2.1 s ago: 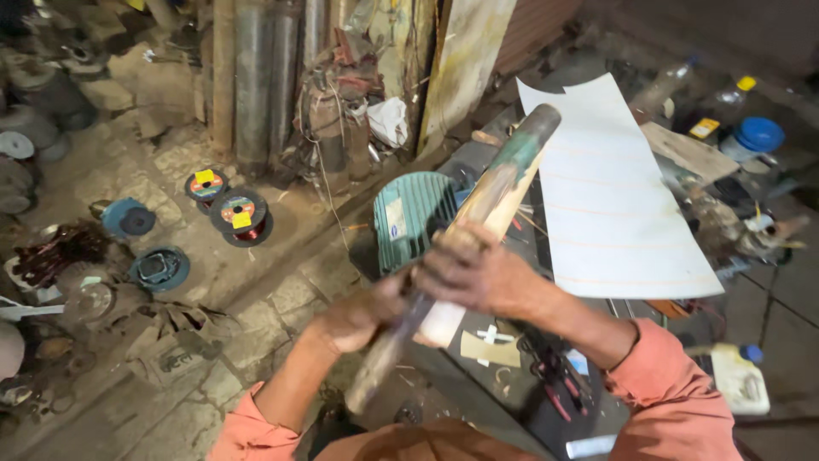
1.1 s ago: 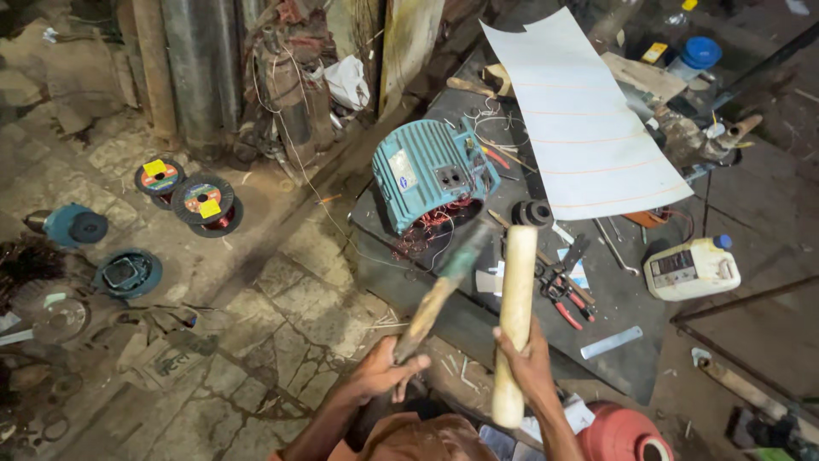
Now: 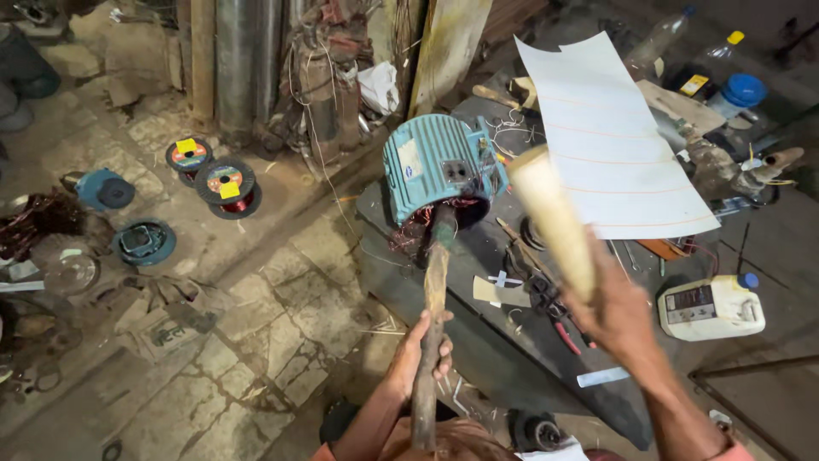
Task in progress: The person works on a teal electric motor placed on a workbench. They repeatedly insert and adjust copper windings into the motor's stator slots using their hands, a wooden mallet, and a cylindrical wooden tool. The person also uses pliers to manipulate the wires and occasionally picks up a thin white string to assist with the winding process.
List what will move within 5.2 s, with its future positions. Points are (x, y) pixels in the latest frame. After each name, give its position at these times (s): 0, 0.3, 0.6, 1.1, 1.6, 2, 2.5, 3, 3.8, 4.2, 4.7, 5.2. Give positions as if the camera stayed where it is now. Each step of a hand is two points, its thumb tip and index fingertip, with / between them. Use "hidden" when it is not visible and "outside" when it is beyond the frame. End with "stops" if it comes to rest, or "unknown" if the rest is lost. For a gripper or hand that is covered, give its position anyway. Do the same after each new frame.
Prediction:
wooden-handled hammer with green neck: (433, 320) (436, 327) (421, 325) (462, 327) (435, 337) (469, 326) (414, 313) (418, 317) (398, 335) (443, 344) (472, 319) (471, 299)
cream cylindrical rod mallet: (563, 237) (507, 278) (528, 254) (554, 249) (575, 172) (559, 258) (627, 182) (530, 269) (559, 224) (592, 219) (572, 290) (580, 258)
left hand: (422, 313)/(449, 317) (423, 313)/(448, 326) (419, 310)/(450, 310) (460, 294)/(492, 298) (442, 296)/(479, 296) (461, 298)/(489, 304) (422, 314)/(433, 321) (420, 310)/(454, 315) (410, 292)/(446, 296) (450, 315)/(483, 321) (476, 316)/(486, 320) (463, 303)/(495, 312)
right hand: (563, 289)/(596, 228) (525, 300)/(517, 251) (547, 298)/(547, 237) (556, 248)/(541, 217) (595, 224)/(564, 143) (568, 251)/(506, 235) (600, 257)/(670, 207) (552, 310)/(539, 251) (567, 238)/(513, 199) (603, 269)/(588, 193) (587, 291)/(525, 271) (591, 295)/(564, 243)

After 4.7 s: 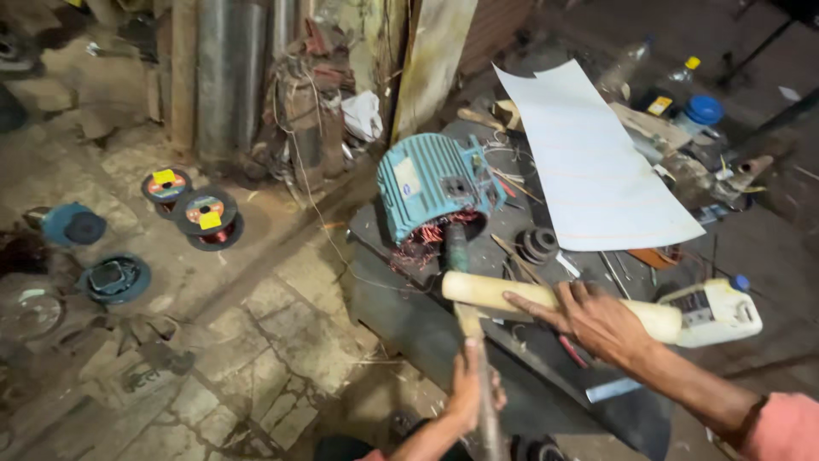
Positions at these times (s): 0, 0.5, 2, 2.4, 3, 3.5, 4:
wooden-handled hammer with green neck: (473, 339) (469, 332) (497, 266) stops
cream cylindrical rod mallet: (561, 305) (566, 274) (573, 270) (580, 260) stops
left hand: (469, 338)/(478, 341) (455, 326)/(486, 333) (483, 282)/(483, 260) (447, 241)/(444, 235) (448, 238)/(444, 230) (450, 235)/(449, 225) (445, 234)/(448, 222)
right hand: (573, 305)/(513, 289) (578, 308)/(548, 260) (557, 260)/(563, 236) (454, 231)/(490, 215) (458, 219)/(488, 209) (461, 222)/(490, 207) (473, 221)/(489, 206)

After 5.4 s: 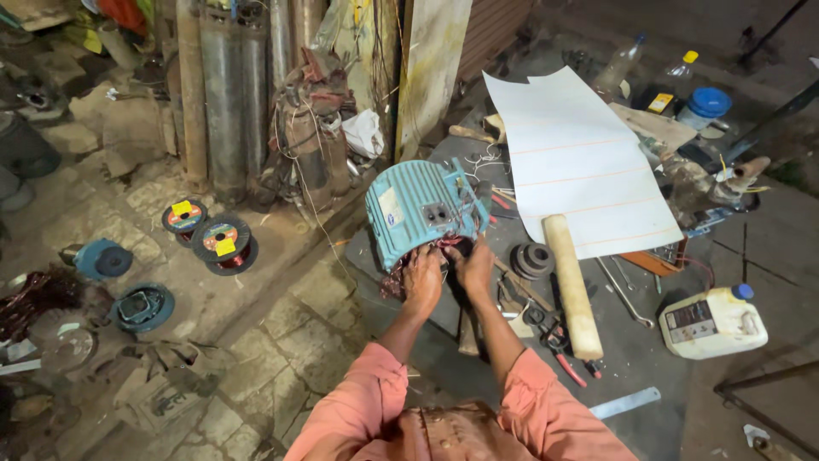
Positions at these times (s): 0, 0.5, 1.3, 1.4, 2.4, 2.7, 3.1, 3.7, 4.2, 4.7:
thin white string: (437, 264) (437, 264) (448, 272) (452, 261) hidden hidden hidden hidden (449, 246) (456, 252)
left hand: (436, 256)/(436, 249) (434, 260)/(433, 250) (436, 258)/(437, 257) (438, 263)/(437, 254) (428, 270)/(430, 250) (426, 274)/(425, 256) (424, 270)/(428, 251) (427, 254)/(429, 244) (431, 257)/(429, 251) (437, 258)/(435, 249)
right hand: (446, 246)/(467, 230) (462, 250)/(479, 240) (453, 268)/(454, 272) (460, 260)/(454, 268) (445, 269)/(446, 265) (442, 278)/(445, 276) (441, 275)/(446, 269) (456, 269)/(452, 256) (443, 241)/(470, 226) (448, 240)/(469, 225)

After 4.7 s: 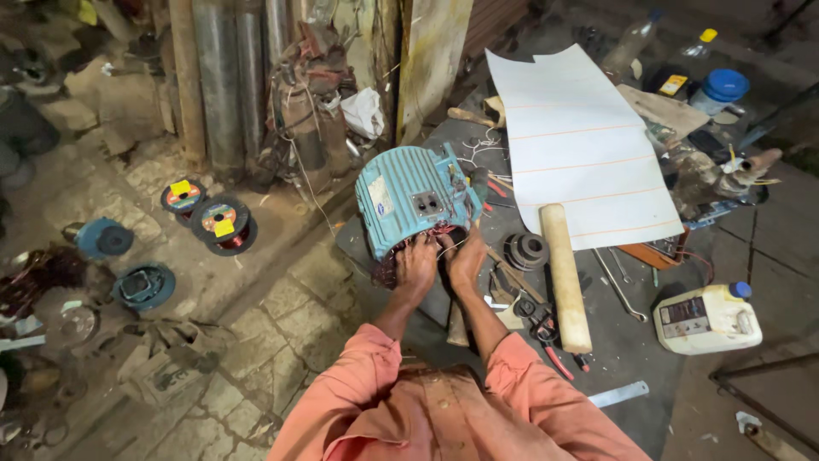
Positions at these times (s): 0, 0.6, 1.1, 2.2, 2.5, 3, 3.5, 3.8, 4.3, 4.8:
thin white string: (448, 248) (439, 259) (447, 270) (428, 269) (424, 249) (440, 267) (447, 271) (446, 268) (446, 284) hidden
left hand: (430, 247)/(428, 237) (424, 249)/(423, 245) (430, 264)/(426, 242) (416, 269)/(416, 247) (414, 250)/(416, 238) (414, 248)/(413, 243) (422, 252)/(417, 234) (420, 249)/(417, 230) (426, 239)/(414, 234) (419, 239)/(414, 233)
right hand: (441, 230)/(463, 214) (451, 276)/(458, 267) (448, 247)/(442, 263) (431, 268)/(436, 267) (433, 258)/(444, 257) (456, 258)/(458, 255) (446, 250)/(445, 261) (451, 251)/(456, 256) (514, 294)/(512, 279) (513, 294)/(514, 284)

